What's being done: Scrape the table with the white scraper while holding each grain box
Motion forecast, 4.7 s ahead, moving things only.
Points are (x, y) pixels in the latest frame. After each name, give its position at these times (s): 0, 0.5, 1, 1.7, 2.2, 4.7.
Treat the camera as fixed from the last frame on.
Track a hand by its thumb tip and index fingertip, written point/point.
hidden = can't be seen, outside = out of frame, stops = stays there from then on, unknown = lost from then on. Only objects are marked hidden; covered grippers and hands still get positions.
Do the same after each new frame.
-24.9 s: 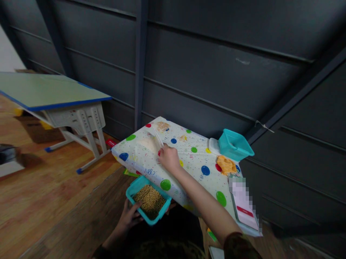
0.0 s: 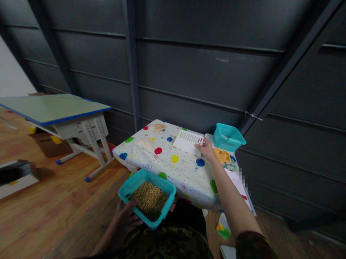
white slotted scraper: (189, 142) (184, 143) (182, 146) (183, 142) (183, 147) (189, 160)
teal plastic box of grain: hidden hidden (149, 198) (148, 198) (148, 197) (159, 196)
right hand: (194, 145)/(198, 141) (189, 146)/(195, 142) (187, 149)/(192, 144) (188, 145)/(193, 141) (189, 149)/(193, 144) (192, 162)/(199, 155)

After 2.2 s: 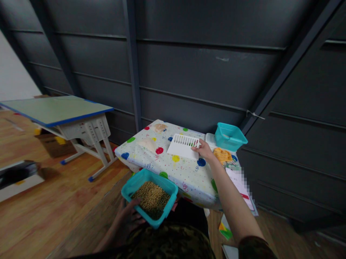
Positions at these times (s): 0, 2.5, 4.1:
white slotted scraper: (184, 146) (190, 160) (183, 166)
teal plastic box of grain: (150, 196) (161, 195) (151, 191)
left hand: (142, 196)/(133, 194) (149, 192)/(141, 190) (142, 188)/(136, 186)
right hand: (190, 148)/(194, 144) (193, 161)/(200, 154) (189, 168)/(195, 160)

